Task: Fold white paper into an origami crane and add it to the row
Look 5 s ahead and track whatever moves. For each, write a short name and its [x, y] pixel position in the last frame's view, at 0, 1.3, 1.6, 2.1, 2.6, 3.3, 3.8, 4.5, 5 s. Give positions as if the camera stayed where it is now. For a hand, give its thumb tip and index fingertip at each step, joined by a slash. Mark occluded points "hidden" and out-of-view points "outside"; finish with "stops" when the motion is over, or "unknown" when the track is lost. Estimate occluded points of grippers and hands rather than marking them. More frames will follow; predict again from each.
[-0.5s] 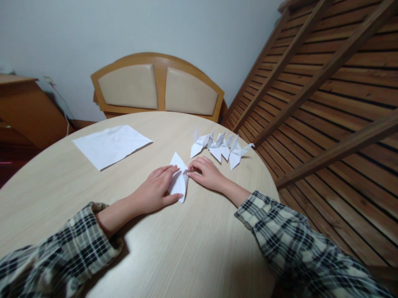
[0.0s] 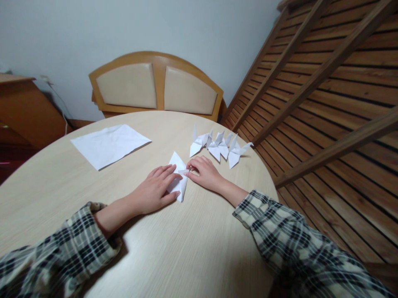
left hand: [178, 192]/[180, 180] [184, 195]/[179, 174] [184, 198]/[179, 172] [184, 199]/[179, 172] [185, 199]/[179, 171] [185, 199]/[179, 172] [176, 184]/[176, 169] [154, 171]/[159, 177] [165, 170]/[166, 166]
right hand: [185, 174]/[187, 171] [182, 184]/[180, 164] [180, 195]/[177, 165] [183, 176]/[185, 159] [189, 169]/[188, 157] [191, 167]/[185, 162] [185, 177]/[180, 177] stops

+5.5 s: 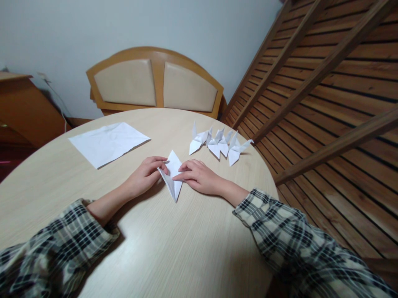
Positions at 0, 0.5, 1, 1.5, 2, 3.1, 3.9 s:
left hand: [163, 170]/[167, 175] [166, 182]/[170, 188] [163, 183]/[168, 184] [165, 176]/[163, 180] [168, 175]/[161, 179] [169, 177]/[162, 179] [174, 189]/[163, 181]
right hand: [184, 179]/[173, 180] [184, 182]/[174, 184] [185, 183]/[176, 184] [184, 183]/[175, 184] [182, 185]/[175, 182] stops

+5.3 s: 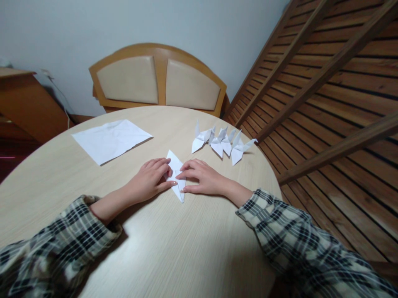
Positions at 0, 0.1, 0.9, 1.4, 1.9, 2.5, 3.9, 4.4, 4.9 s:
left hand: [176, 184]/[169, 178] [174, 179]/[168, 177] [164, 165]/[168, 160] [168, 172]/[172, 163] [168, 174]/[170, 175] [165, 176]/[172, 177] [164, 168]/[167, 175] [172, 181]/[174, 177] [172, 184]/[182, 175]
right hand: [182, 191]/[177, 179] [182, 192]/[177, 179] [182, 191]/[177, 179] [182, 190]/[177, 179] [183, 186]/[178, 180] [183, 184]/[179, 182] [183, 184]/[179, 182] [181, 184]/[177, 171] [184, 174]/[188, 173]

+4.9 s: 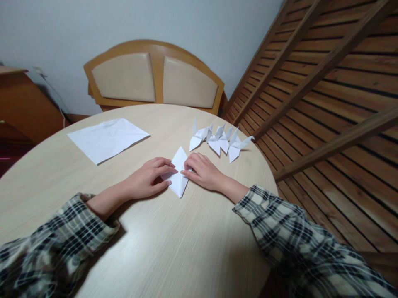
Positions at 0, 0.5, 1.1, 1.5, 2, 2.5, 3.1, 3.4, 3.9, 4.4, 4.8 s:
left hand: [170, 182]/[179, 173] [174, 189]/[181, 172] [175, 192]/[182, 172] [175, 192]/[182, 173] [175, 189]/[182, 172] [175, 187]/[181, 171] [175, 187]/[179, 170] [172, 179]/[177, 169] [169, 172]/[171, 172] [167, 169]/[169, 170] [168, 174]/[178, 165]
right hand: [181, 172]/[185, 170] [184, 166]/[188, 170] [186, 176]/[195, 177] [187, 192]/[196, 177] [187, 191]/[196, 177] [186, 188]/[190, 182] [188, 178]/[187, 179] [188, 171]/[187, 172] [192, 163]/[190, 165] [191, 168]/[186, 164] [195, 170]/[181, 167]

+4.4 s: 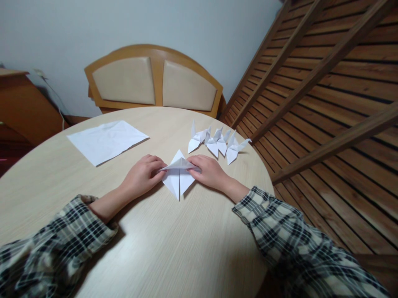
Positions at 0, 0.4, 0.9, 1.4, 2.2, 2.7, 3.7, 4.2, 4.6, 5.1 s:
left hand: [165, 171]/[168, 172] [167, 176]/[176, 167] [166, 167]/[169, 169] [164, 164]/[171, 165] [165, 167]/[173, 168] [170, 175]/[174, 173] [172, 175]/[170, 173] [168, 169]/[166, 173] [169, 170]/[167, 174] [170, 172]/[168, 177]

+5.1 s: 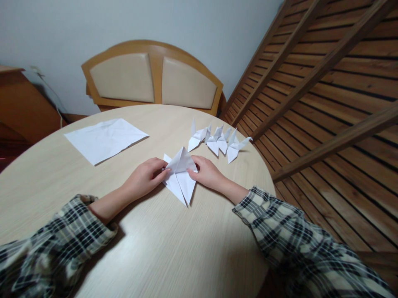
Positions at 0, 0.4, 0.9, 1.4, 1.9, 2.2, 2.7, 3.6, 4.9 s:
partly folded white origami paper: [182, 175] [182, 175] [174, 174] [170, 173] [171, 176] [173, 179] [172, 181] [171, 182] [177, 176]
left hand: [170, 170]/[167, 176] [170, 170]/[166, 176] [167, 167]/[160, 174] [166, 166]/[159, 173] [167, 169]/[166, 159] [166, 173]/[171, 162] [167, 172]/[168, 151] [167, 169]/[176, 160] [168, 175]/[177, 163]
right hand: [189, 170]/[185, 167] [189, 170]/[184, 166] [191, 159]/[184, 163] [182, 171]/[185, 176] [181, 170]/[184, 176] [180, 171]/[181, 175] [180, 172]/[185, 176] [179, 177]/[184, 179] [184, 170]/[190, 173]

